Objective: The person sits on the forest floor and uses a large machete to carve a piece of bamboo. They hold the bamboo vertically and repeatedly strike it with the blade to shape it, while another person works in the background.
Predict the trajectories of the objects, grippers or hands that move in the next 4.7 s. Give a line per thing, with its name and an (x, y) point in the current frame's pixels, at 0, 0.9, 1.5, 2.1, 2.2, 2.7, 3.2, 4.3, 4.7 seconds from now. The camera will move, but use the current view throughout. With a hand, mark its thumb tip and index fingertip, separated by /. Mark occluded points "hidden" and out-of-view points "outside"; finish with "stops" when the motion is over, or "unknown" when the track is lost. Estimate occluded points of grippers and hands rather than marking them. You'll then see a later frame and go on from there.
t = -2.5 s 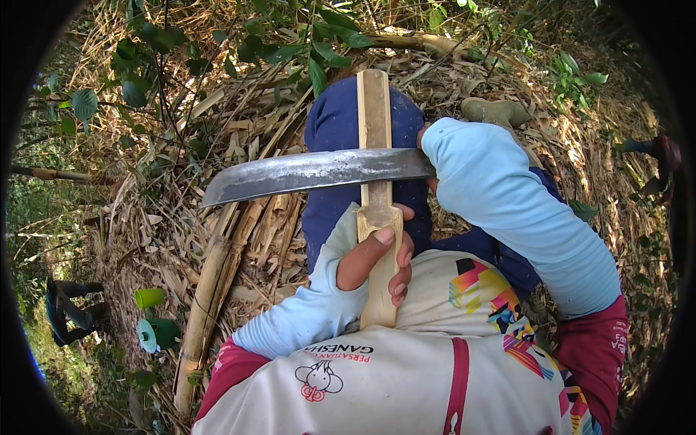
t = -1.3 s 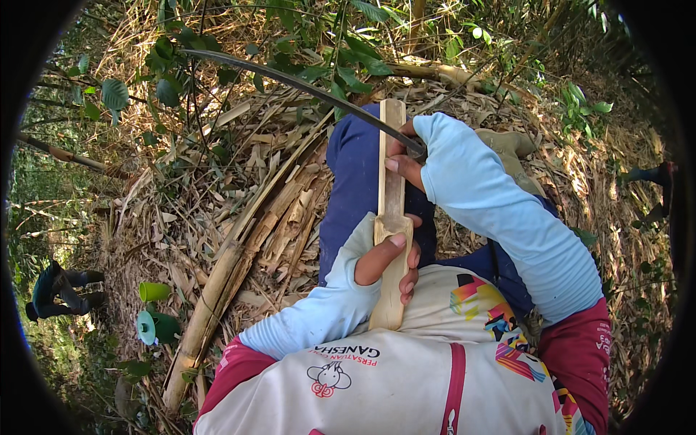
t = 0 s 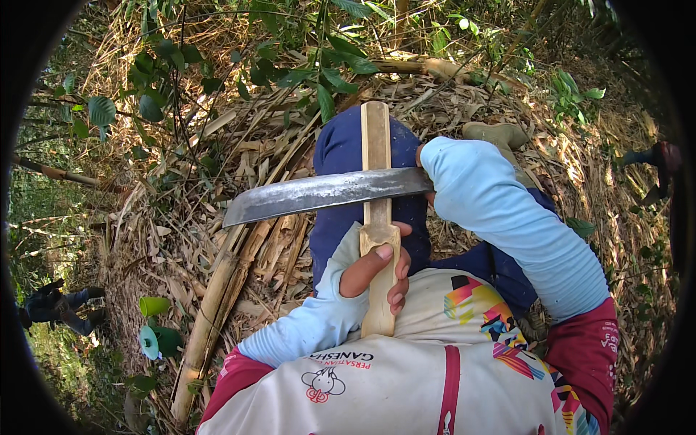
large steel machete: (348, 188) (355, 182) (358, 140) (365, 134) (368, 132) (439, 81) (365, 190) (428, 71) (388, 90)
right hand: (440, 196)/(440, 172) (446, 171)/(437, 156) (446, 146)/(440, 130) (444, 134)/(440, 120) (445, 133)/(441, 118) (490, 124)/(492, 111) (449, 201)/(448, 180) (464, 135)/(463, 136) (434, 120)/(449, 142)

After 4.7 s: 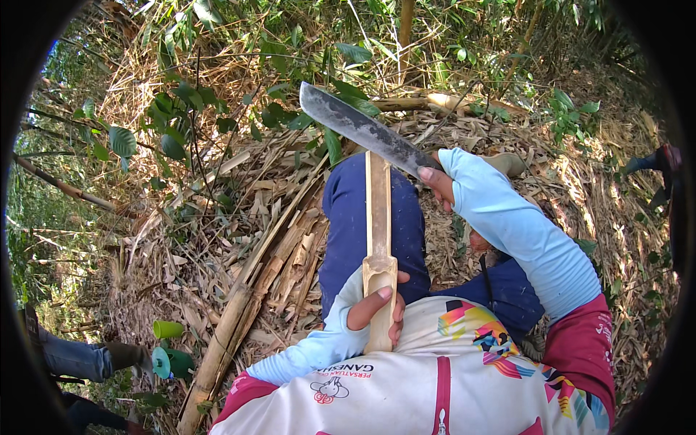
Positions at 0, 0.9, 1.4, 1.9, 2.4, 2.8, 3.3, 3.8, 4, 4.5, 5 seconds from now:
large steel machete: (383, 141) (368, 133) (364, 139) (365, 166) (368, 168) (386, 159) (389, 177) (393, 198) (398, 180) (404, 183) (415, 198)
right hand: (423, 167)/(439, 184) (405, 155)/(420, 170) (404, 156)/(421, 172) (413, 171)/(438, 186) (420, 180)/(443, 189) (433, 185)/(456, 199) (439, 202)/(464, 212) (447, 205)/(469, 211) (449, 205)/(474, 215) (453, 208)/(481, 215) (468, 209)/(494, 222)

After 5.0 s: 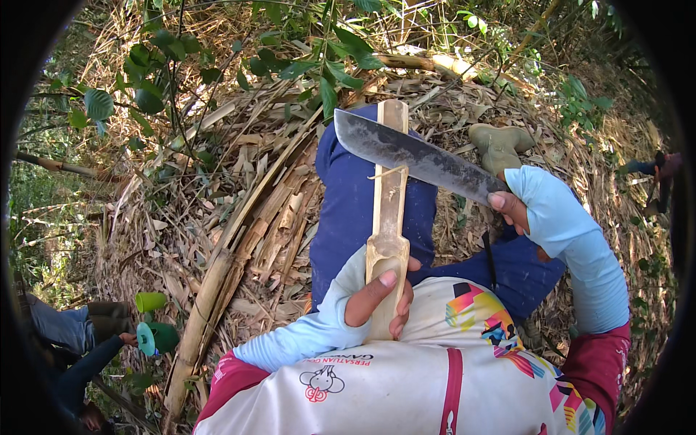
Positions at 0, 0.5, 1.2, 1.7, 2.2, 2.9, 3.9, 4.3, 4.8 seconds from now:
large steel machete: (431, 164) (439, 181) (442, 208) (448, 222) (459, 204) (454, 135) (462, 202) (514, 164) (549, 199)
carved bamboo piece: (388, 226) (390, 226) (389, 227) (389, 226) (389, 226) (389, 225) (389, 224) (387, 222) (381, 153)
left hand: (394, 271)/(411, 262) (395, 271)/(412, 263) (397, 272)/(411, 267) (396, 271)/(409, 270) (395, 270)/(408, 270) (394, 272)/(409, 269) (394, 270)/(409, 266) (371, 256)/(411, 242) (356, 207)/(407, 154)
right hand: (493, 186)/(517, 205) (498, 198)/(523, 212) (502, 216)/(522, 226) (510, 226)/(532, 227) (517, 211)/(536, 216) (510, 173)/(529, 193) (516, 231)/(533, 239) (506, 217)/(508, 202) (519, 250)/(523, 237)

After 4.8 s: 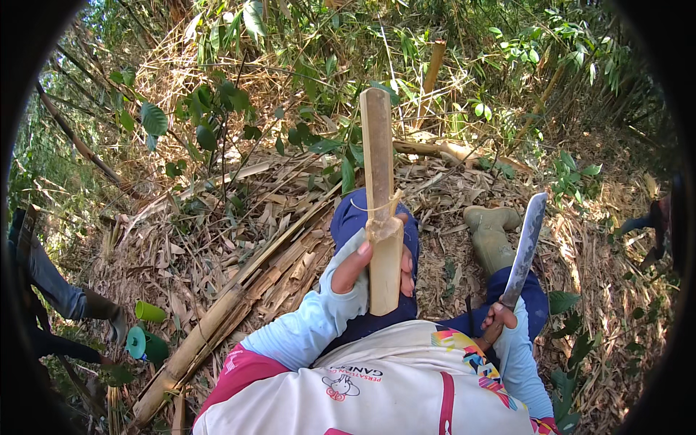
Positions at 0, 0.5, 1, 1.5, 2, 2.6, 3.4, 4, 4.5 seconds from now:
large steel machete: (523, 261) (536, 279) (510, 277) (504, 272) (502, 269) (500, 270) (555, 185) (540, 157) (544, 151)
carved bamboo piece: (383, 215) (411, 208) (417, 216) (411, 215) (410, 212) (408, 210) (429, 218) (434, 221) (434, 227)
left hand: (364, 242)/(400, 219) (390, 252)/(433, 219) (395, 256)/(438, 227) (389, 251)/(434, 226) (387, 245)/(433, 224) (388, 241)/(432, 224) (424, 261)/(432, 230) (429, 259)/(438, 234) (413, 249)/(435, 239)
right hand: (496, 306)/(501, 296) (490, 333)/(495, 325) (475, 334)/(483, 327) (473, 330)/(480, 327) (471, 330)/(479, 327) (470, 330)/(478, 327) (478, 248)/(496, 238) (458, 219)/(472, 217) (466, 211)/(486, 204)

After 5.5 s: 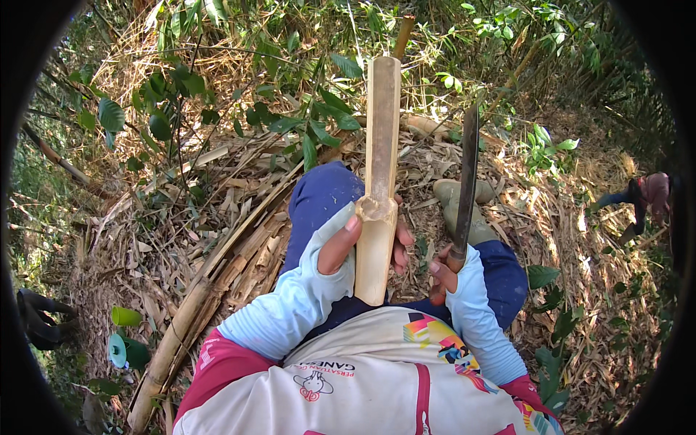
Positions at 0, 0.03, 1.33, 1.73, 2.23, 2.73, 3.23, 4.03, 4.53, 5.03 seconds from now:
large steel machete: (467, 196) (467, 195) (464, 224) (517, 200) (558, 180) (551, 187) (459, 166) (449, 160) (446, 159) (437, 166)
carved bamboo piece: (378, 194) (378, 192) (441, 209) (440, 210) (455, 225) (463, 240) (451, 226) (444, 227) (441, 230) (440, 231)
left hand: (353, 211)/(392, 195) (354, 207)/(390, 191) (464, 245)/(440, 222) (456, 247)/(439, 230) (457, 267)/(453, 253) (448, 289)/(447, 281) (451, 269)/(443, 265) (446, 268)/(439, 267) (442, 270)/(433, 268) (439, 271)/(431, 275)
right hand: (430, 264)/(442, 257) (429, 267)/(440, 258) (433, 271)/(437, 273) (472, 257)/(485, 243) (531, 235)/(525, 229) (528, 240)/(517, 236) (495, 220)/(499, 227) (488, 204)/(495, 216) (484, 203)/(491, 219) (481, 206)/(491, 226)

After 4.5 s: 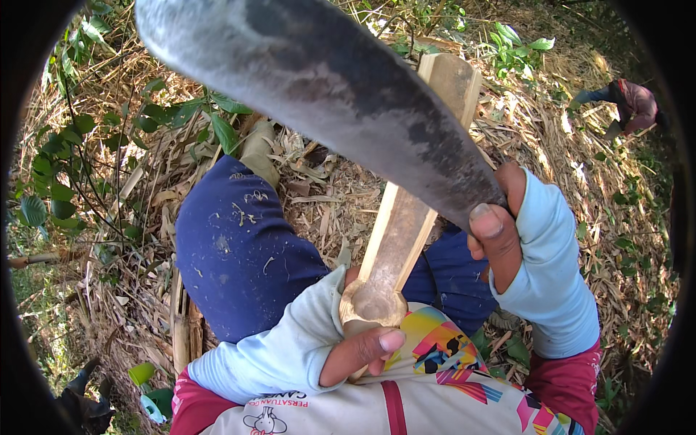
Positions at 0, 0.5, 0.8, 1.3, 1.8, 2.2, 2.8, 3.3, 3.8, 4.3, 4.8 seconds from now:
large steel machete: (375, 120) (361, 137) (359, 153) (342, 203) (333, 238) (340, 210) (332, 242) (389, 118) (376, 118) (352, 184) (359, 159)
left hand: (401, 336)/(393, 306) (397, 333)/(388, 324) (398, 332)/(386, 331) (401, 334)/(390, 319) (405, 329)/(397, 314) (407, 328)/(395, 315) (410, 336)/(397, 316) (412, 347)/(393, 306) (394, 350)/(394, 296) (401, 341)/(391, 293) (401, 340)/(387, 292)
right hand: (470, 216)/(482, 214) (463, 224)/(482, 226) (462, 232)/(487, 235) (452, 248)/(483, 248) (439, 265)/(476, 262) (433, 274)/(470, 269) (437, 276)/(472, 270) (491, 223)/(476, 197) (478, 205)/(505, 219) (455, 234)/(483, 236) (451, 241)/(478, 239)

